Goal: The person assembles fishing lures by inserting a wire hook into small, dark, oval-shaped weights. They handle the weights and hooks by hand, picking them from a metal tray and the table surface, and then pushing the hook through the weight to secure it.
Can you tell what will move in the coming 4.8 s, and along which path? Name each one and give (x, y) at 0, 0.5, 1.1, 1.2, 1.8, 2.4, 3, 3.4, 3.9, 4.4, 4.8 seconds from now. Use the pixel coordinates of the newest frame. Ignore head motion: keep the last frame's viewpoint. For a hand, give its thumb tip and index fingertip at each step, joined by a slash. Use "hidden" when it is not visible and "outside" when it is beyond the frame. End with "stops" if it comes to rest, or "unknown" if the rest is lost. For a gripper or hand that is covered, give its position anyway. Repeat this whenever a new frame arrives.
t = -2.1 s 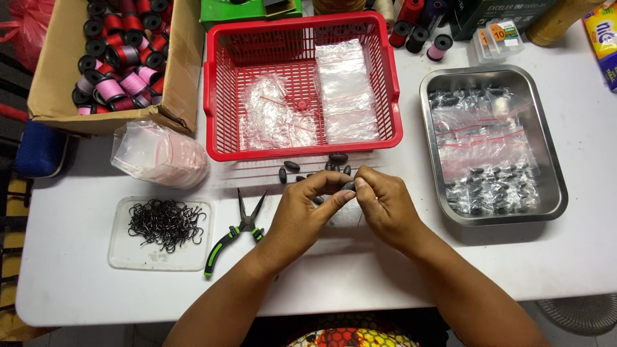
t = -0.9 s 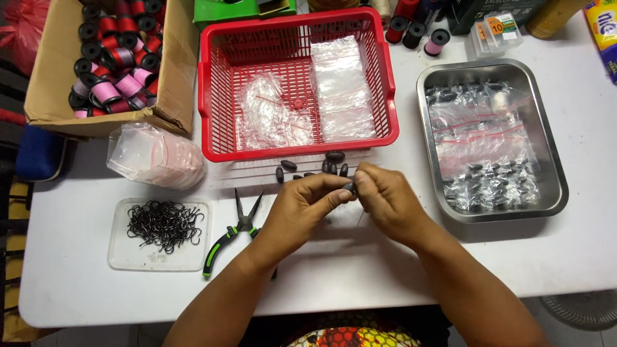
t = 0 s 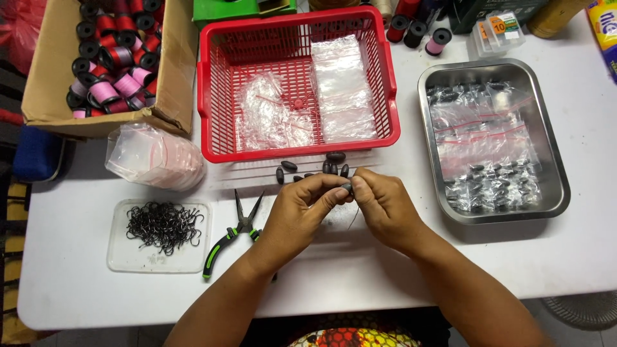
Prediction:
thin bent metal wire: (357, 212) (361, 208) (358, 211) (363, 210) (370, 206) (366, 206) (368, 207) (364, 210) (368, 205) (366, 206) (358, 212)
left hand: (349, 189)/(356, 182) (352, 195)/(352, 178) (351, 194)/(354, 187) (351, 193)/(355, 187) (346, 189)/(356, 191) (339, 183)/(354, 199) (346, 191)/(353, 199) (350, 194)/(353, 193) (347, 191)/(354, 191) (349, 195)/(348, 187) (348, 194)/(353, 189)
right hand: (358, 172)/(362, 204) (365, 167)/(367, 198) (361, 172)/(362, 202) (365, 171)/(366, 202) (370, 171)/(371, 200) (372, 166)/(374, 199) (366, 167)/(375, 201) (361, 173)/(368, 203) (364, 170)/(371, 201) (365, 171)/(371, 201) (354, 174)/(359, 205)

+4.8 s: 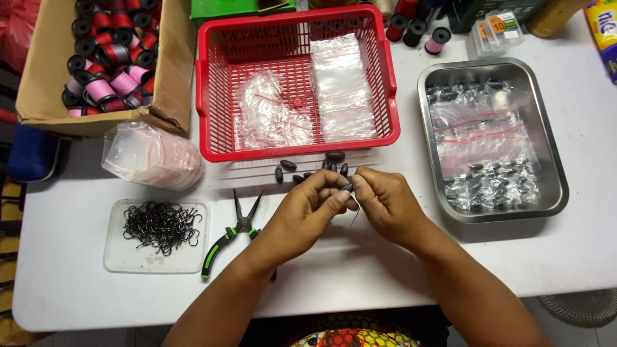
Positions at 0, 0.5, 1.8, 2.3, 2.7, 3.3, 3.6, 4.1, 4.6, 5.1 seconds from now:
right hand: (354, 173)/(359, 204) (359, 173)/(367, 203) (351, 175)/(361, 205) (356, 173)/(366, 204) (347, 180)/(356, 209) (357, 174)/(365, 204) (359, 175)/(367, 203) (357, 173)/(364, 204) (346, 179)/(356, 210) (338, 180)/(344, 207)

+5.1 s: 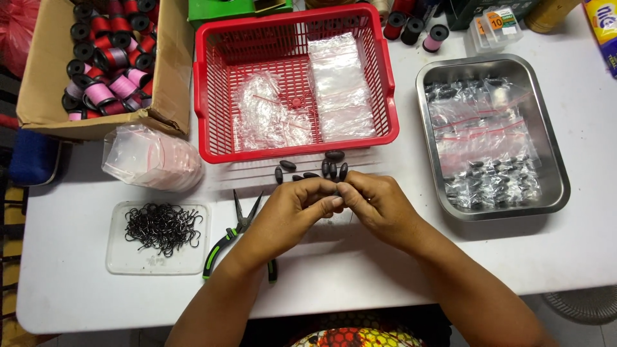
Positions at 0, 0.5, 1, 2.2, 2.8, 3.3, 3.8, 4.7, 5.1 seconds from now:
right hand: (337, 179)/(344, 206) (352, 173)/(355, 202) (355, 169)/(356, 198) (347, 171)/(352, 201) (349, 169)/(353, 201) (357, 166)/(361, 200) (345, 173)/(350, 204) (347, 172)/(350, 201) (356, 170)/(358, 199)

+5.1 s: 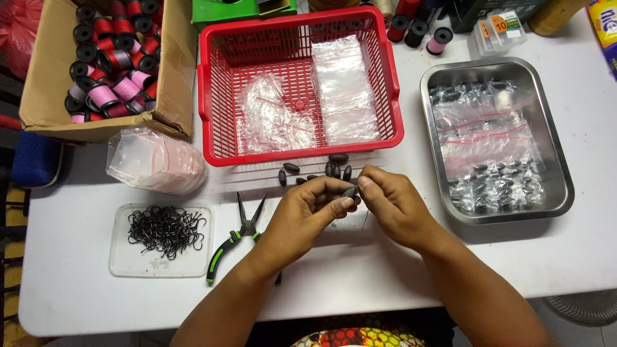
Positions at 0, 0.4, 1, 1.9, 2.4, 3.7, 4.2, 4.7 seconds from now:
thin bent metal wire: (367, 213) (369, 216) (368, 217) (371, 217) (389, 198) (370, 209) (368, 210) (344, 215)
left hand: (352, 198)/(357, 184) (355, 199)/(358, 186) (356, 200)/(357, 188) (354, 202)/(351, 191) (354, 199)/(351, 185) (354, 202)/(343, 193) (355, 204)/(347, 190) (348, 198)/(354, 191)
right hand: (362, 173)/(364, 202) (366, 176)/(361, 202) (366, 178)/(361, 204) (375, 173)/(374, 200) (407, 164)/(396, 195) (373, 174)/(368, 199) (371, 173)/(366, 201) (354, 177)/(358, 205)

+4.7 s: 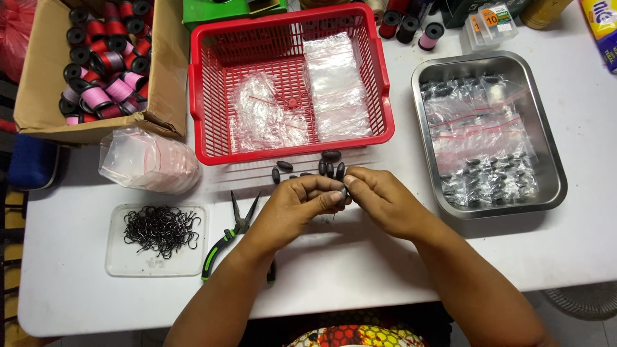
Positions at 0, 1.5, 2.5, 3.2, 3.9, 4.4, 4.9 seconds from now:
thin bent metal wire: (336, 211) (365, 196) (362, 198) (363, 199) (355, 205) (360, 201) (360, 210)
left hand: (341, 194)/(346, 187) (342, 196)/(348, 192) (339, 181)/(345, 189) (338, 181)/(338, 192) (339, 182)/(341, 189) (339, 186)/(340, 193) (338, 188)/(341, 193)
right hand: (345, 173)/(350, 201) (355, 168)/(361, 195) (341, 175)/(354, 188) (344, 169)/(359, 183) (338, 174)/(347, 193) (347, 174)/(347, 189) (354, 168)/(354, 192)

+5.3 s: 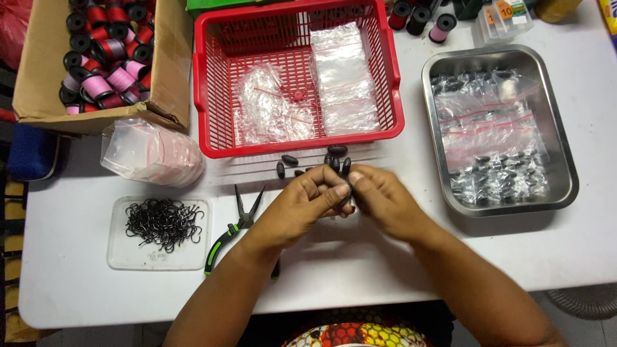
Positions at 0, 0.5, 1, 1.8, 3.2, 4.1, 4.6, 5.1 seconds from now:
dark oval sinker weight: (345, 196) (342, 195) (343, 194) (342, 193) (346, 189) (347, 191) (332, 171) (330, 169)
thin bent metal wire: (369, 205) (372, 204) (370, 208) (373, 206) (369, 206) (361, 212) (388, 182) (390, 180)
left hand: (343, 185)/(346, 188) (342, 186)/(346, 189) (343, 185)/(347, 187) (342, 186)/(346, 188) (342, 182)/(349, 184) (346, 187)/(352, 187) (324, 166)/(343, 165) (320, 162)/(331, 161)
right hand: (356, 168)/(357, 196) (369, 157)/(371, 185) (363, 163)/(365, 191) (367, 160)/(370, 191) (365, 161)/(371, 189) (360, 167)/(364, 198) (403, 136)/(403, 167) (410, 147)/(399, 180)

